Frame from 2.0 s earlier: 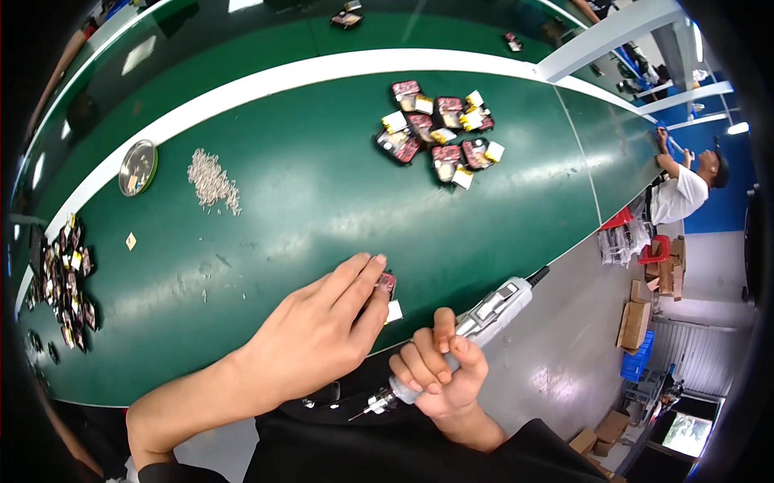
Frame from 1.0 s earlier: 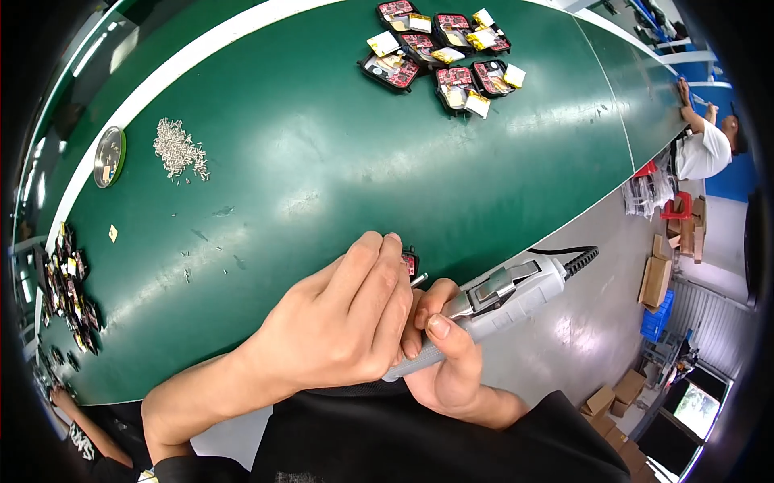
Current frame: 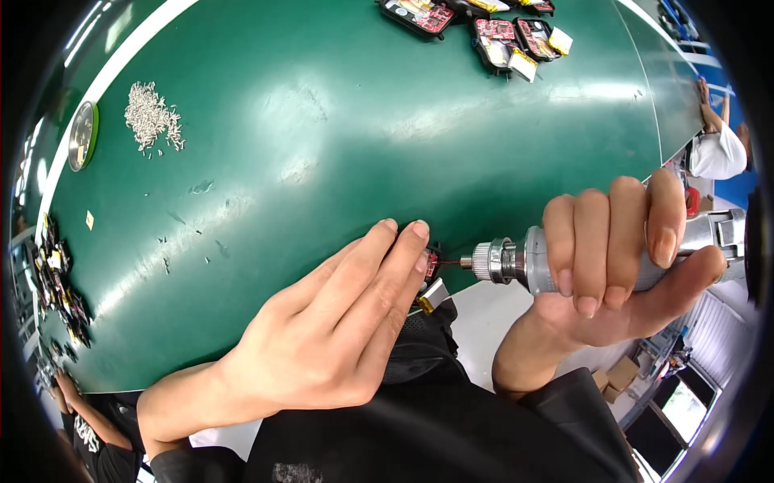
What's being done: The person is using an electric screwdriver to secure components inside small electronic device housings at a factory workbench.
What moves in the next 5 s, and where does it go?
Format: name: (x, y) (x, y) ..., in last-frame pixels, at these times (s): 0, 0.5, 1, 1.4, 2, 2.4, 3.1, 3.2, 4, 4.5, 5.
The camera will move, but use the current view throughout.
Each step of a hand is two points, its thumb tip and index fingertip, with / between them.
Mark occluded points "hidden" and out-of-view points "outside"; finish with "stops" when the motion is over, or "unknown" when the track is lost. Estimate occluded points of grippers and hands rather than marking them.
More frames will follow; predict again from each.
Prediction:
grey electric screwdriver: (611, 256) (626, 291) (568, 247) (524, 248) (522, 239) (524, 235) (564, 290) (560, 288) (544, 250) (539, 187) (526, 192)
black device housing with red board and battery: (431, 268) (435, 265) (72, 296) (64, 260) stops
tiny silver screw: hidden hidden hidden hidden hidden hidden (320, 319) (323, 317) (348, 303) (312, 259) (319, 272)
left hand: (375, 287)/(401, 254) (390, 290)/(400, 257) (84, 308)/(63, 293) (78, 289)/(58, 271) (150, 198)/(143, 195) (159, 241)/(147, 245) (302, 321)/(305, 315) (306, 319)/(310, 313) (340, 309)/(321, 307) (72, 100)/(67, 78) (126, 32)/(109, 23)
right hand: (724, 262)/(662, 260) (681, 346)/(627, 305) (657, 242)/(622, 240) (575, 220)/(540, 235) (566, 217)/(534, 232) (556, 201)/(537, 217) (653, 239)/(608, 266) (647, 234)/(602, 260) (605, 190)/(578, 213) (586, 134)/(568, 152) (558, 145)/(540, 164)

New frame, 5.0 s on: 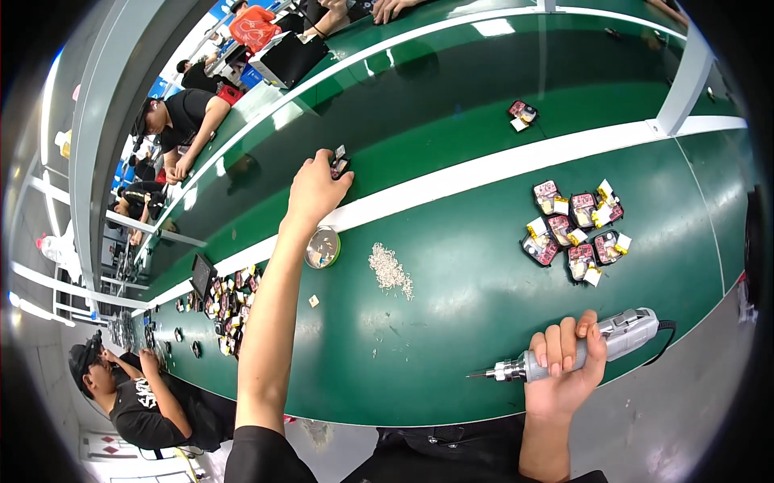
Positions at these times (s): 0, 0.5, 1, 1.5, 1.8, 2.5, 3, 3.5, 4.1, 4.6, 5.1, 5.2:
grey electric screwdriver: (576, 349) (575, 347) (580, 366) (553, 414) (543, 417) (559, 417) (582, 366) (574, 362) (557, 374) (589, 385) (556, 386) (554, 385)
black device housing with red board and battery: (337, 167) (329, 162) (467, 296) (496, 353) (502, 355) (506, 377) (505, 377) (507, 379) (506, 382) (229, 324) hidden hidden
tiny silver screw: (468, 376) (467, 375) (478, 398) (454, 450) (448, 454) hidden hidden hidden hidden hidden hidden hidden
left hand: (347, 175)/(328, 155) (335, 167)/(326, 150) (434, 306)/(458, 270) (481, 357)/(500, 339) (488, 356)/(499, 343) (479, 396)/(496, 372) (473, 396)/(494, 372) (479, 393)/(494, 373) (478, 401)/(495, 372) (250, 318)/(238, 304) (367, 343)/(369, 333) (370, 342)/(373, 332)
right hand: (598, 322)/(586, 334) (591, 320)/(579, 331) (597, 342)/(586, 353) (563, 409)/(551, 417) (526, 421)/(523, 425) (556, 430)/(546, 425) (645, 354)/(607, 360) (629, 352)/(595, 358) (558, 397)/(571, 377) (602, 392)/(600, 385) (574, 379)/(563, 382) (574, 378)/(562, 382)

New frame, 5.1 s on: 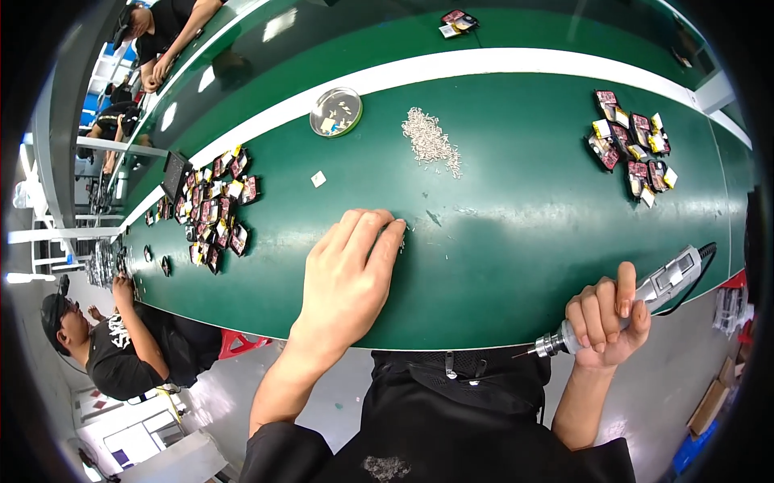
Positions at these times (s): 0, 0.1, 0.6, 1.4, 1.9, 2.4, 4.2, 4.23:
grey electric screwdriver: (620, 310) (618, 308) (619, 309) (619, 305) (636, 323) (626, 321) (613, 292) (615, 293)
black device housing with red board and battery: (457, 23) (457, 23) (457, 23) hidden hidden hidden (345, 53) (347, 53)
tiny silver screw: hidden hidden hidden hidden (484, 315) (493, 335) (497, 324) (499, 325)
left hand: (388, 241)/(397, 225) (393, 240)/(401, 225) (392, 228)/(399, 218) (406, 255)/(418, 241) (479, 310)/(484, 308) (489, 325)/(499, 331) (357, 53)/(344, 31) (358, 52)/(345, 31)
right hand: (643, 303)/(625, 307) (643, 302)/(625, 307) (643, 300)/(625, 307) (649, 287)/(631, 299) (707, 299)/(687, 303) (705, 297)/(687, 292) (631, 277)/(615, 283) (631, 278)/(616, 284)

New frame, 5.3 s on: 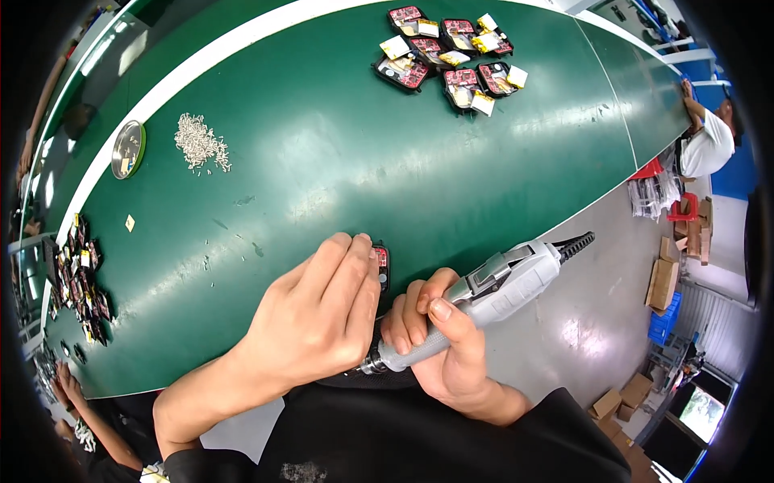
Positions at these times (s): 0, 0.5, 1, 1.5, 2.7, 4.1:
grey electric screwdriver: (466, 308) (483, 308) (516, 248) (495, 240) (486, 258) (480, 248)
black device housing with red board and battery: (380, 264) (381, 284) (390, 285) stops
left hand: (351, 286)/(360, 255) (352, 315)/(360, 276) (356, 306)/(368, 277) (356, 304)/(366, 277) (368, 311)/(362, 274) (365, 317)/(368, 276)
right hand: (438, 298)/(427, 306) (486, 303)/(459, 306) (648, 214)/(564, 229) (616, 201)/(540, 224) (574, 184)/(534, 219) (564, 171)/(527, 208)

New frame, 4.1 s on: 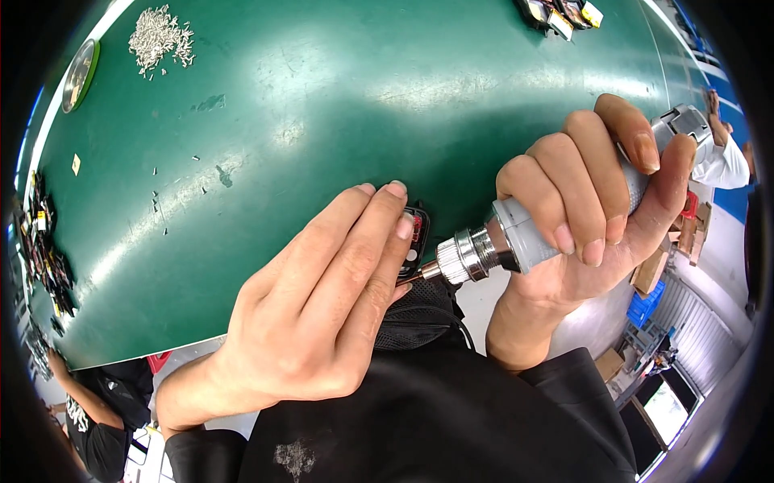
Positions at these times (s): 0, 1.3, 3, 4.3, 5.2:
grey electric screwdriver: (568, 208) (627, 254) (612, 249) (701, 282) (572, 193)
left hand: (376, 278)/(389, 222) (373, 264)/(388, 216) (366, 256)/(383, 218) (353, 282)/(379, 219) (85, 221)/(62, 195)
right hand: (684, 142)/(656, 174) (747, 260)/(714, 246) unknown

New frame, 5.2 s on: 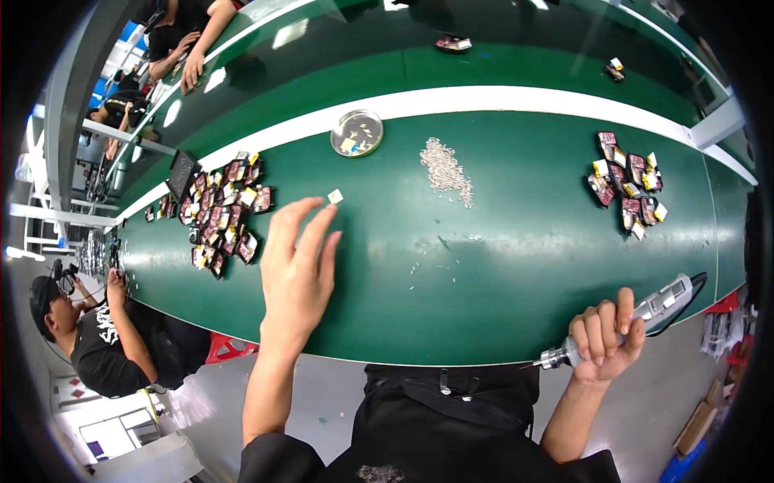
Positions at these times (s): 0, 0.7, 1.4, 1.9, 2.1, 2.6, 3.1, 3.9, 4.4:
grey electric screwdriver: (620, 326) (619, 333) (624, 347) (624, 347) (626, 351) (628, 329) (615, 317) (621, 331) (599, 362)
black device housing with red board: (452, 43) (452, 43) (452, 43) (452, 43) (452, 43) (452, 43) (452, 43) (555, 278) (566, 308)
tiny silver screw: hidden hidden (500, 359) (509, 356) (511, 355) (526, 342) (513, 336) (526, 361) (510, 392)
left hand: (327, 236)/(328, 208) (413, 258)/(421, 250) (485, 340)/(494, 346) (505, 349)/(513, 355) (510, 351)/(511, 353) (525, 349)/(526, 326) (363, 91)/(348, 86) (509, 300)/(549, 271) (527, 322)/(546, 301)
right hand: (645, 321)/(625, 330) (642, 325)/(624, 332) (693, 325)/(672, 332) (694, 325)/(673, 333) (695, 338)/(672, 346) (689, 309)/(669, 322) (641, 297)/(627, 307) (630, 323)/(616, 335) (594, 360)/(586, 370)

